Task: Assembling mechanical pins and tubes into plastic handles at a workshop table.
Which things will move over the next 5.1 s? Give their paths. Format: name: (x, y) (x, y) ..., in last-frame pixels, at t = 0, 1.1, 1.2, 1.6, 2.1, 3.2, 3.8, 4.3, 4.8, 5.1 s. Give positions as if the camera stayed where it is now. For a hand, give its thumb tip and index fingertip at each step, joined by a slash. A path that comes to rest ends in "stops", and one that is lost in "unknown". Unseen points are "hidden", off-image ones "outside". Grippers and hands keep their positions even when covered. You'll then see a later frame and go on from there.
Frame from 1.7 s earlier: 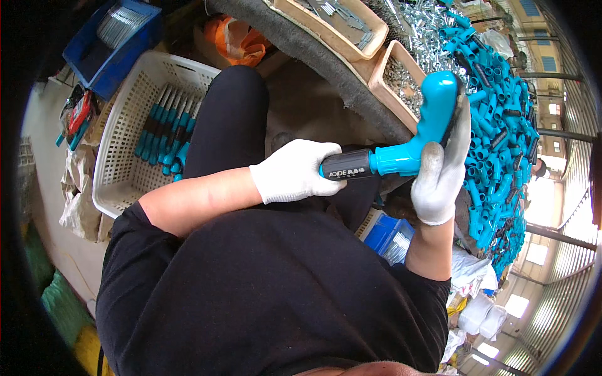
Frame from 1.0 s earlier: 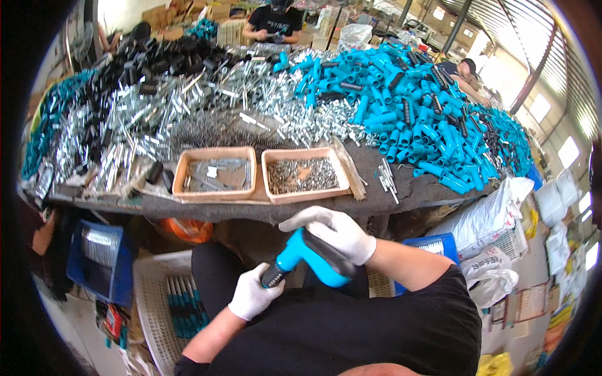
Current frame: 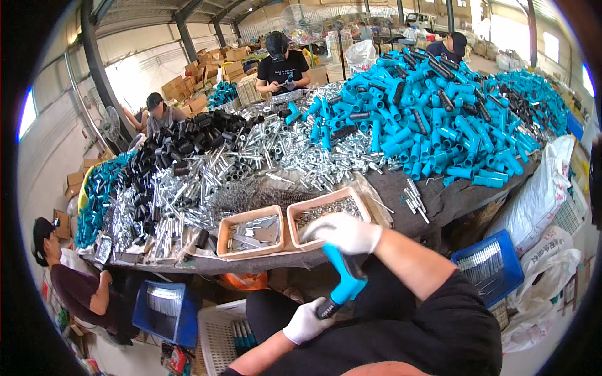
teal and black pistol-grip tool: (333, 303) (309, 291) (305, 290) (306, 304) (303, 273) (300, 284) (293, 321) (297, 322) (301, 325) (297, 327)
left hand: (328, 314)/(324, 303) (306, 300)/(300, 292) (301, 296)/(296, 290) (301, 310)/(298, 305) (199, 284)/(228, 250) (331, 274)/(322, 275) (333, 305)/(320, 298) (330, 308)/(317, 302) (333, 310)/(323, 305) (328, 312)/(321, 307)
right hand: (327, 273)/(309, 275) (334, 275)/(336, 271) (332, 277)/(332, 281) (338, 311)/(323, 294) (348, 281)/(326, 263) (336, 245)/(326, 237) (335, 282)/(326, 274) (337, 276)/(330, 271) (340, 284)/(331, 282) (338, 289)/(324, 284)

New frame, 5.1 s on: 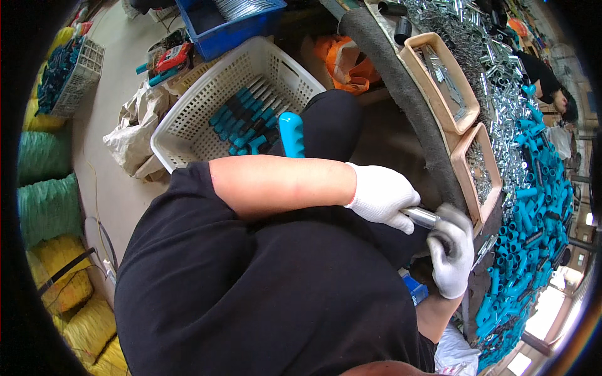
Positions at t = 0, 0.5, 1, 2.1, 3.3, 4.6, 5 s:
teal and black pistol-grip tool: (357, 193) (357, 200) (427, 151) (397, 173) hidden (285, 165) (291, 117)
left hand: (408, 234)/(400, 213) (404, 241)/(395, 219) (440, 16)/(460, 64) (403, 157)/(399, 152) (385, 208)/(391, 197) (283, 163)/(260, 188) (296, 150)/(285, 142)
right hand: (437, 234)/(443, 219) (434, 239)/(444, 218) (386, 231)/(426, 180) (387, 204)/(392, 199) (385, 179)/(392, 168) (337, 204)/(335, 178) (331, 141)/(328, 138)

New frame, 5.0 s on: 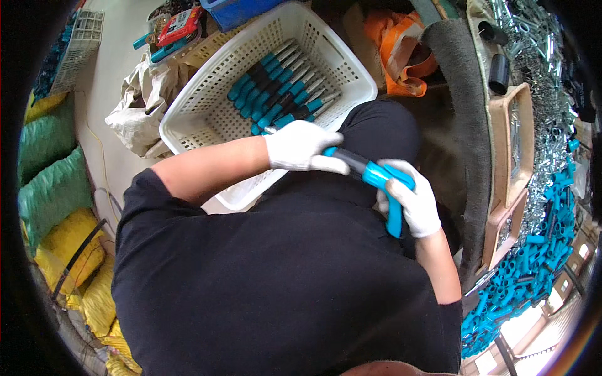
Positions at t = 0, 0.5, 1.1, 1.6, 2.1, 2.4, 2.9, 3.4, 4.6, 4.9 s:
teal and black pistol-grip tool: (350, 162) (327, 80) (314, 110) (337, 126) hidden hidden hidden hidden hidden hidden
slotted metal tube with stem: hidden hidden hidden hidden hidden hidden hidden hidden (457, 261) (454, 248)
left hand: (341, 173)/(326, 152) (297, 97)/(296, 91) (286, 140)/(275, 144) (277, 129)/(272, 131) (489, 87)/(495, 82) (536, 156)/(536, 156) (529, 153)/(530, 153) (524, 138)/(519, 138) (450, 258)/(452, 247) (477, 242)/(472, 235)
right hand: (385, 183)/(379, 166) (375, 153)/(370, 131) (373, 162)/(361, 146) (369, 152)/(356, 139) (512, 185)/(509, 167) (543, 135)/(541, 128) (547, 117)/(549, 110) (547, 115)/(546, 108) (467, 276)/(464, 270) (430, 269)/(429, 261)

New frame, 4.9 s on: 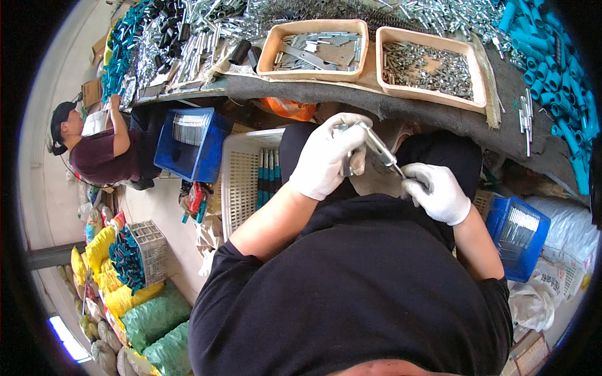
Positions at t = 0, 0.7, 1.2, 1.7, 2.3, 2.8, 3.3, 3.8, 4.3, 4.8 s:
slotted metal tube with stem: (379, 149) (379, 137) (416, 159) (427, 173) (449, 172) (447, 171) (460, 171) (382, 147) (374, 139) (384, 150)
thin metal pin with flat head: hidden hidden hidden hidden hidden hidden (491, 184) (420, 154) (409, 146) (439, 123)
left hand: (356, 126)/(366, 124) (383, 130)/(389, 116) (418, 144)/(430, 140) (431, 165)/(431, 175) (452, 170)/(446, 170) (451, 176)/(447, 175) (461, 187)/(454, 192) (395, 174)/(390, 169) (372, 154)/(384, 150) (378, 160)/(390, 160)
right hand: (407, 183)/(402, 179) (394, 177)/(383, 184) (434, 213)/(424, 207) (516, 234)/(517, 233) (529, 227)/(530, 226) (531, 229)/(534, 229) (497, 179)/(498, 164) (415, 162)/(421, 136) (433, 146)/(420, 138) (458, 126)/(444, 118)

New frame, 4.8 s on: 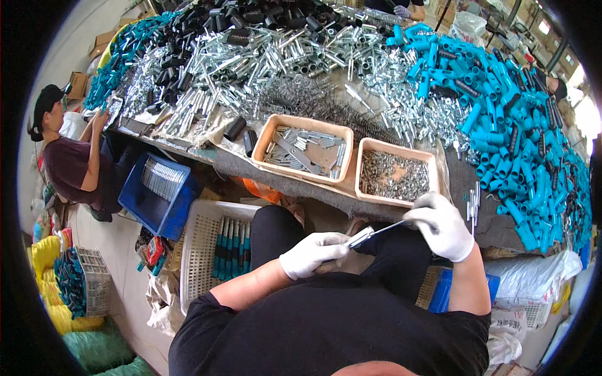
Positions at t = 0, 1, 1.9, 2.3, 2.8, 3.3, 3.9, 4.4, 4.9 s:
slotted metal tube with stem: (353, 242) (363, 246) (362, 252) (359, 247) (353, 244) (355, 247) (361, 247) (353, 242) (314, 240)
thin metal pin with flat head: (400, 224) (391, 237) (391, 240) (377, 238) (370, 234) (371, 239) (387, 234) (430, 220) (450, 201)
left hand: (348, 250)/(356, 249) (355, 252)/(363, 247) (356, 253)/(369, 255) (354, 250)/(365, 249) (349, 248)/(358, 248) (350, 251)/(356, 249) (352, 253)/(360, 249) (346, 247)/(351, 249) (307, 242)/(316, 241)
right hand: (414, 225)/(404, 221) (402, 237)/(395, 234) (404, 233)/(393, 231) (392, 227)/(378, 226) (384, 223)/(374, 222) (389, 224)/(381, 224) (405, 222)/(396, 221) (443, 214)/(439, 208) (465, 177)/(468, 171)

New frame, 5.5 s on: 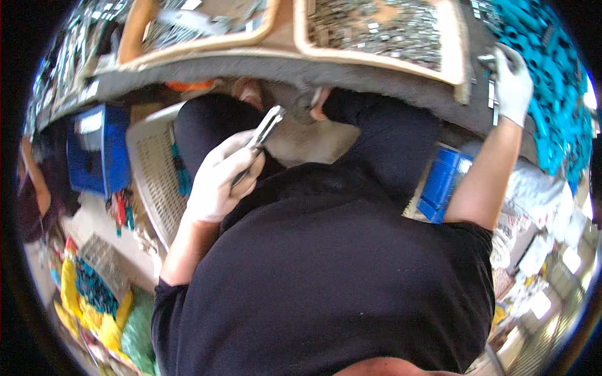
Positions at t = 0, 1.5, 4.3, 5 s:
slotted metal tube with stem: (262, 134) (343, 175) (212, 140) (212, 204)
thin metal pin with flat head: (488, 58) (366, 160) hidden hidden
left hand: (249, 150)/(268, 136) (335, 186)/(339, 171) (201, 143)/(224, 131) (201, 213)/(218, 191)
right hand: (495, 48)/(496, 44) (379, 151)/(364, 144) (485, 81)/(483, 66) (482, 81)/(478, 66)

